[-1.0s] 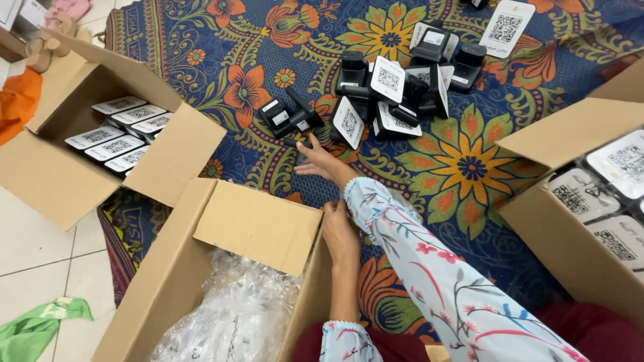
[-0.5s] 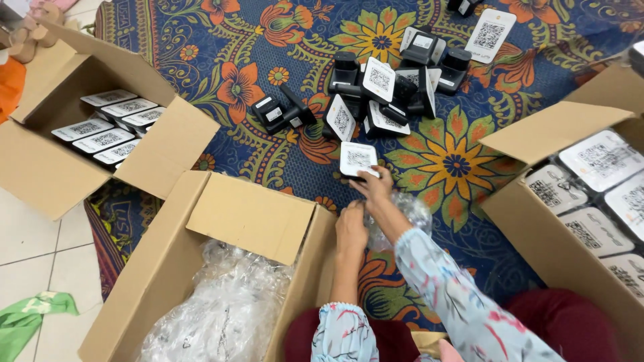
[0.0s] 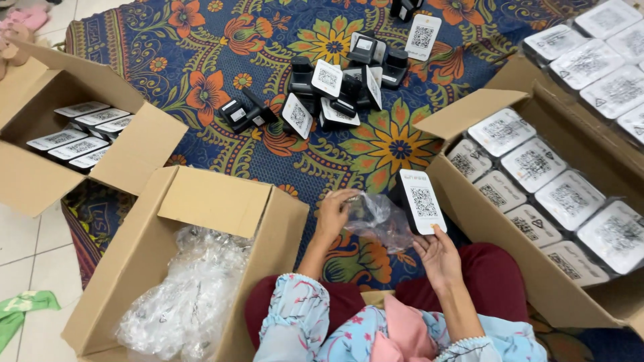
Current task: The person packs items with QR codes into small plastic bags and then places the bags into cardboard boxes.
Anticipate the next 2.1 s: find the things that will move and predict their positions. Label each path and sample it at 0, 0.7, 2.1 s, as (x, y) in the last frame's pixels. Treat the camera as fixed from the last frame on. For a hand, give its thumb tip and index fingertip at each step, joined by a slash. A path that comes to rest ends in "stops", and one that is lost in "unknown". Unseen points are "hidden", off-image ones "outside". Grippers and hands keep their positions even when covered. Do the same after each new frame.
black stand with white QR code face: (421, 201) (425, 216) (362, 229)
left hand: (348, 204)/(356, 191) (383, 200)/(401, 177) (392, 244)/(396, 218)
right hand: (438, 226)/(427, 220) (456, 238)/(441, 218) (373, 220)/(374, 219)

